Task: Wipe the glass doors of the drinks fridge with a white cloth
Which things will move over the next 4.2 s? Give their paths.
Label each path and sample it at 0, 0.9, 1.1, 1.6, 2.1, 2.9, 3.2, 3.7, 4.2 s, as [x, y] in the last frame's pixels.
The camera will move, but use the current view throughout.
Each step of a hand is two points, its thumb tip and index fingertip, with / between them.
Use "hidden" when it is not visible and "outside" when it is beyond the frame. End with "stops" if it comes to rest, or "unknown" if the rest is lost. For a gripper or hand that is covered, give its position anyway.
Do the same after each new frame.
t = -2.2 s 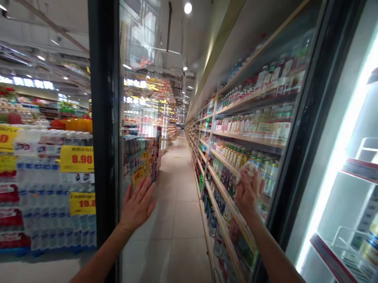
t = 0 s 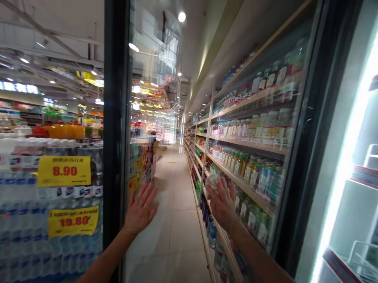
white cloth: [214, 183] [231, 194] [254, 191] [229, 197] [233, 217] [174, 240] [169, 257] outside outside
left hand: [157, 202]/[156, 190] [157, 197]/[156, 185] [159, 196]/[158, 185] [162, 190]/[164, 181] [164, 216]/[162, 209] [138, 273]/[133, 266] outside outside outside/[146, 280]
right hand: [214, 196]/[208, 186] [222, 200]/[226, 188] [246, 197]/[255, 186] [223, 208]/[221, 197] [224, 222]/[227, 212] [169, 252]/[167, 240] [170, 270]/[166, 259] outside outside

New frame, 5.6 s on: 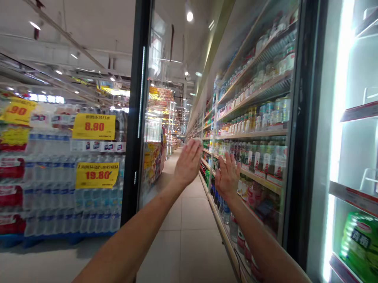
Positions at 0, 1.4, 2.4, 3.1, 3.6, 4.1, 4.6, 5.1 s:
white cloth: [196, 144] [166, 159] [183, 147] [170, 122] [170, 121] [172, 119] [168, 121] [173, 135]
left hand: [198, 159]/[204, 147] [170, 173]/[173, 161] [183, 160]/[187, 150] [175, 133]/[176, 121] [176, 134]/[176, 122] [179, 133]/[179, 121] [174, 135]/[174, 123] [179, 150]/[180, 137]

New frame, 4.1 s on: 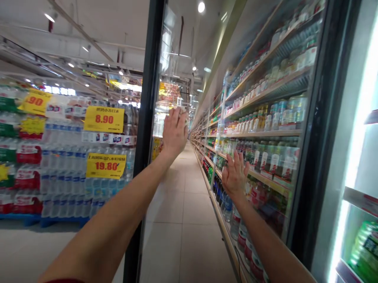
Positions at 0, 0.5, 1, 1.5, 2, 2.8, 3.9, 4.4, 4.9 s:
white cloth: [182, 114] [178, 115] [183, 130] [197, 162] [209, 153] [268, 157] [272, 151] [224, 167] [251, 176]
left hand: [188, 128]/[189, 116] [183, 131]/[183, 118] [187, 145]/[189, 133] [193, 175]/[201, 166] [210, 167]/[213, 152] [187, 164]/[186, 148] [199, 160]/[201, 144] [202, 171]/[204, 156] [206, 186]/[212, 173]
right hand: [225, 168]/[227, 155] [225, 168]/[227, 155] [225, 168]/[227, 155] [224, 168]/[226, 155] [223, 172]/[222, 157] [255, 161]/[259, 151] [263, 160]/[263, 149] [221, 179]/[217, 169] [242, 187]/[244, 175]

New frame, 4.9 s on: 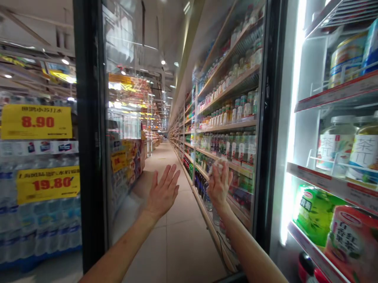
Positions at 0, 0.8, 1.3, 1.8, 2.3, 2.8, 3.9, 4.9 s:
white cloth: [220, 167] [196, 193] [213, 188] [200, 188] [153, 187] [132, 192] [155, 154] [228, 154]
left hand: [177, 184]/[180, 170] [171, 204]/[175, 190] [166, 213]/[170, 198] [133, 219]/[132, 202] [113, 230]/[111, 212] [96, 237]/[89, 219] [124, 198]/[115, 179] [156, 175]/[152, 158]
right hand: [213, 178]/[213, 166] [194, 205]/[188, 195] [205, 201]/[206, 188] [191, 200]/[190, 188] [151, 201]/[144, 192] [132, 208]/[122, 199] [153, 170]/[146, 159] [221, 164]/[223, 152]

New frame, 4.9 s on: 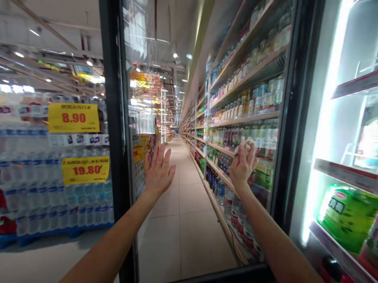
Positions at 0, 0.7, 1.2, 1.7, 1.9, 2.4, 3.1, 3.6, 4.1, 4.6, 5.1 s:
white cloth: [246, 147] [251, 178] [269, 190] [242, 190] [226, 191] [221, 184] [235, 171] [251, 165] [239, 161] [227, 151] [256, 135]
left hand: [174, 165]/[170, 148] [198, 194]/[200, 180] [198, 197]/[202, 184] [183, 205]/[186, 193] [169, 204]/[170, 191] [160, 204]/[159, 190] [169, 194]/[167, 179] [185, 181]/[185, 166] [187, 170]/[187, 154] [188, 166]/[188, 149] [176, 152]/[172, 134]
right hand: [237, 156]/[240, 144] [240, 189]/[242, 178] [261, 197]/[266, 186] [234, 201]/[235, 190] [219, 202]/[219, 190] [213, 194]/[213, 183] [226, 179]/[232, 167] [244, 174]/[248, 161] [235, 172]/[233, 160] [224, 162]/[222, 150] [248, 144]/[254, 131]

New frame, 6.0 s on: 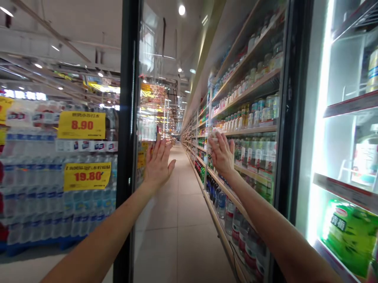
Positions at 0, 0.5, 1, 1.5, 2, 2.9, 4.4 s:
white cloth: [215, 138] [235, 128] [240, 123] [196, 122] [142, 133] [258, 124] [234, 142]
left hand: [173, 160]/[170, 143] [163, 157]/[159, 141] [161, 158]/[158, 141] [152, 157]/[149, 138] [139, 152]/[132, 134] [173, 133]/[164, 116] [188, 156]/[185, 138]
right hand: [214, 151]/[210, 139] [229, 140]/[231, 126] [232, 131]/[236, 118] [192, 135]/[188, 122] [145, 145]/[136, 134] [250, 127]/[255, 115] [230, 154]/[227, 143]

